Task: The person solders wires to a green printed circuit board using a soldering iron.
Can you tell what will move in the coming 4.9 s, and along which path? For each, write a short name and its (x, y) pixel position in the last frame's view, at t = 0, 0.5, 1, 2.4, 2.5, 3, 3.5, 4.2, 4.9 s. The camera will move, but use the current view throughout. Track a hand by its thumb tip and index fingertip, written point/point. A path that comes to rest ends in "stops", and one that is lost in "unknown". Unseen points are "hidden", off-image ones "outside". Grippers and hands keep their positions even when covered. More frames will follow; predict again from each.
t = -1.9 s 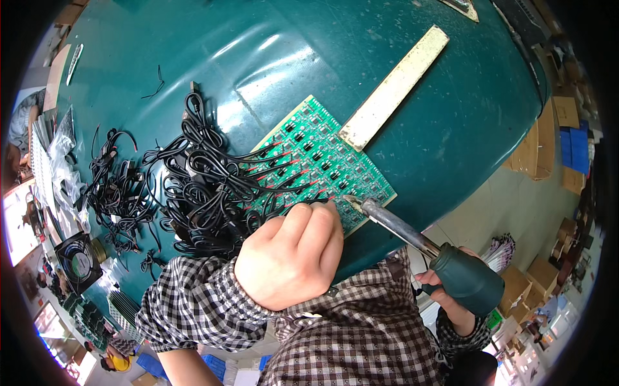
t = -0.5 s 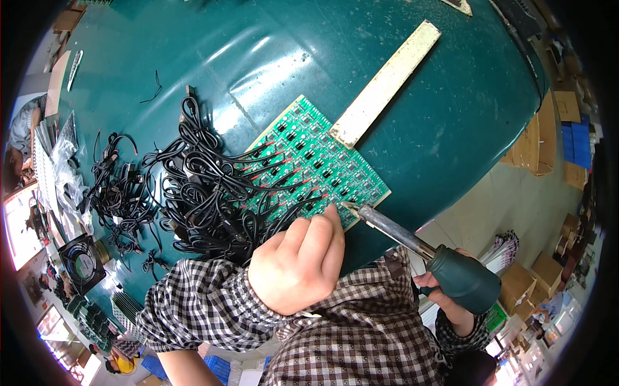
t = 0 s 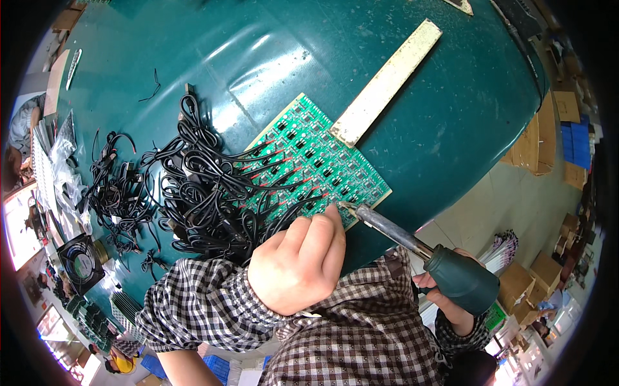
green soldering gun: (449, 269) (450, 270) (454, 270) (518, 194) (513, 191) (513, 193) (506, 204) (500, 223) (497, 231)
coiled black USB cable: hidden hidden hidden (127, 178) (127, 178) (119, 172) (151, 240) (250, 253) (242, 251)
left hand: (317, 238)/(329, 208) (317, 242)/(330, 210) (316, 243)/(329, 209) (114, 164)/(105, 136) (117, 147)/(118, 121) (132, 134)/(127, 130) (146, 166)/(139, 159) (325, 249)/(332, 220) (318, 242)/(334, 212)
right hand: (409, 301)/(423, 268) (408, 301)/(424, 268) (413, 301)/(425, 270) (510, 217)/(496, 186) (507, 214)/(491, 184) (505, 212)/(489, 183) (495, 225)/(479, 195) (489, 252)/(470, 217) (486, 265)/(466, 227)

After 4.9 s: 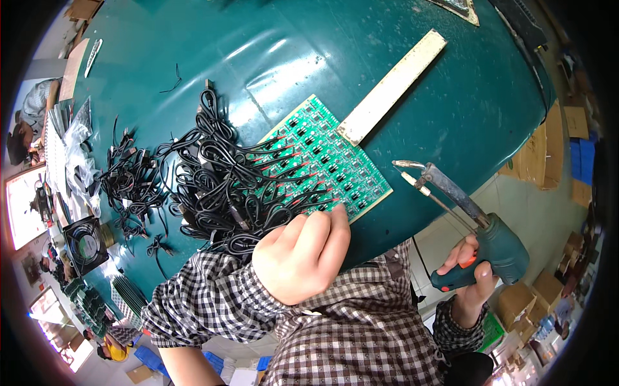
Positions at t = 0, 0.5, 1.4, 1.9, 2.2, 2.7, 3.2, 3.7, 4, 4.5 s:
green soldering gun: (495, 237) (482, 254) (453, 270) (449, 270) (447, 271) (451, 272) (461, 267) (455, 272) (449, 273) (446, 274)
left hand: (320, 236)/(337, 207) (323, 229)/(333, 205) (324, 224)/(332, 206) unknown
right hand: (483, 269)/(465, 233) (464, 288)/(448, 256) (413, 296)/(426, 273) (411, 298)/(424, 271) (409, 298)/(425, 269) (410, 299)/(427, 268) (419, 292)/(430, 263) (415, 294)/(425, 279) (412, 299)/(423, 277) (408, 299)/(422, 275)

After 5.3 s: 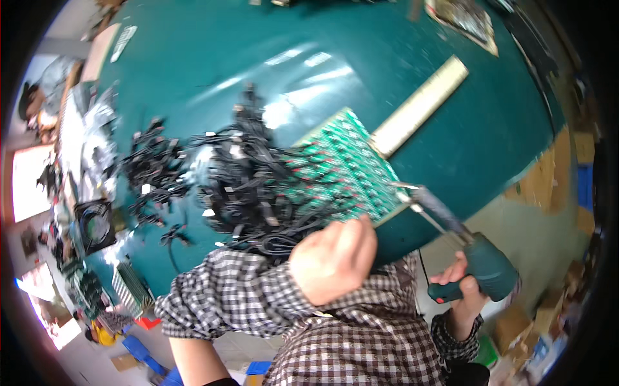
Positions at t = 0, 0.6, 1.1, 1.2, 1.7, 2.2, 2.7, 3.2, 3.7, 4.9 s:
green soldering gun: (484, 258) (512, 223) (518, 216) (519, 211) (516, 185) (525, 184) (522, 185) (522, 195) (517, 201) (506, 236)
coiled black USB cable: hidden hidden hidden hidden hidden hidden hidden (186, 133) (256, 107) (312, 192)
black twist tie: (223, 78) (223, 78) (224, 78) (204, 74) (181, 74) hidden hidden hidden hidden hidden
left hand: (352, 248)/(366, 212) (201, 94)/(193, 81) (230, 80)/(219, 81) (211, 76)/(202, 80) (183, 81)/(172, 80) (142, 110)/(139, 112) (148, 115)/(143, 122) (183, 106)/(180, 97) (258, 78)/(256, 60) (341, 240)/(360, 223)
right hand: (464, 280)/(456, 255) (506, 237)/(492, 214) (509, 231)/(495, 208) (511, 228)/(497, 205) (512, 194)/(495, 176) (525, 190)/(509, 174) (522, 196)/(506, 179) (518, 206)/(501, 188) (512, 214)/(495, 196) (499, 254)/(481, 232)

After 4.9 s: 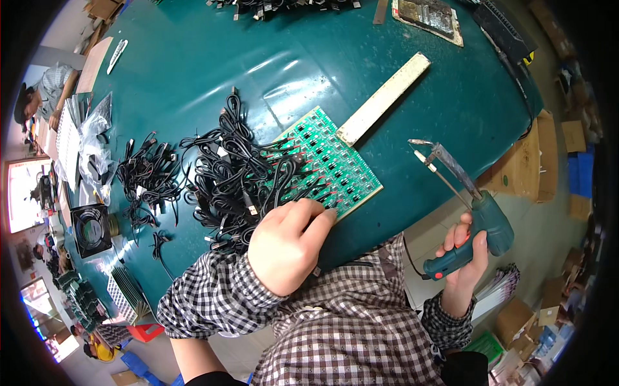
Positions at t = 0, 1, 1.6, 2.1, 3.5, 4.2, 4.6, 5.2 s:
green soldering gun: (487, 214) (479, 241) (474, 244) (475, 242) (467, 251) (447, 271) (444, 273) (442, 273)
coiled black USB cable: (283, 183) (286, 178) (292, 184) (258, 232) (257, 235) stops
left hand: (315, 229)/(331, 210) (326, 234)/(340, 208) (289, 214)/(305, 179) (320, 235)/(331, 203) (327, 232)/(338, 207) (328, 234)/(339, 209) unknown
right hand: (482, 232)/(461, 213) (466, 266)/(449, 239) (460, 271)/(446, 241) (461, 267)/(446, 239) (455, 280)/(440, 249) (411, 295)/(417, 282) (409, 295)/(419, 278) (407, 295)/(420, 276)

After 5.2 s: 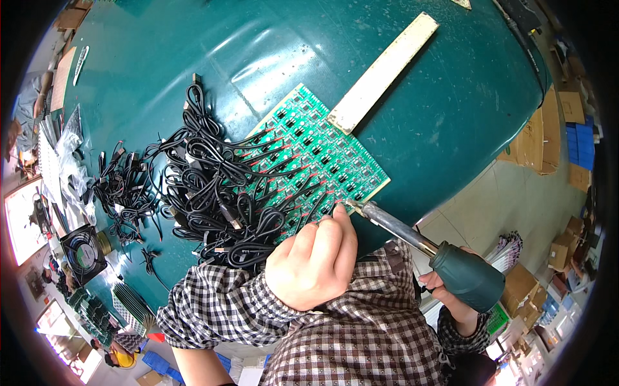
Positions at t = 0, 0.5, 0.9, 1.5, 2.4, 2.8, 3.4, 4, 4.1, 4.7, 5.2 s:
green soldering gun: (455, 267) (457, 268) (457, 269) (454, 268) (472, 261) (465, 266) (458, 270) (450, 271) (449, 271) (444, 270) (451, 270)
right hand: (417, 293)/(430, 269) (421, 293)/(432, 268) (414, 300)/(430, 269) (417, 292)/(428, 269) (448, 293)/(435, 264) (425, 289)/(430, 275) (425, 295)/(429, 276) (413, 297)/(425, 275) stops

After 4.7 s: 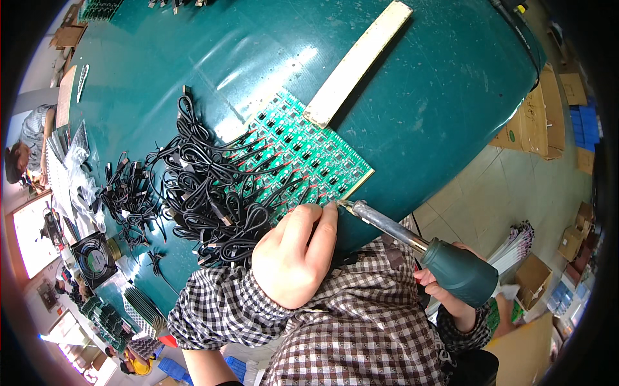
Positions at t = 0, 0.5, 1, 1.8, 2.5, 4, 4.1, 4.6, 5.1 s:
green soldering gun: (446, 263) (452, 263) (448, 262) (464, 252) (498, 164) (481, 74) (479, 74) (483, 80) (488, 85)
coiled black USB cable: (236, 247) (236, 247) (234, 247) (236, 248) (244, 276) (244, 276) (244, 276) (244, 276) hidden
left hand: (316, 231)/(333, 205) (316, 230)/(333, 205) (316, 232)/(333, 205) (317, 230)/(332, 205) (339, 283)/(345, 261) (109, 137)/(106, 135) (115, 126)/(112, 122) (215, 85)/(206, 76) (367, 90)/(346, 74)
right hand: (410, 291)/(425, 268) (413, 291)/(425, 268) (410, 289)/(421, 269) (431, 280)/(434, 256) (497, 179)/(465, 164) (490, 87)/(456, 78) (491, 89)/(457, 80) (496, 98)/(460, 87) (500, 102)/(464, 90)

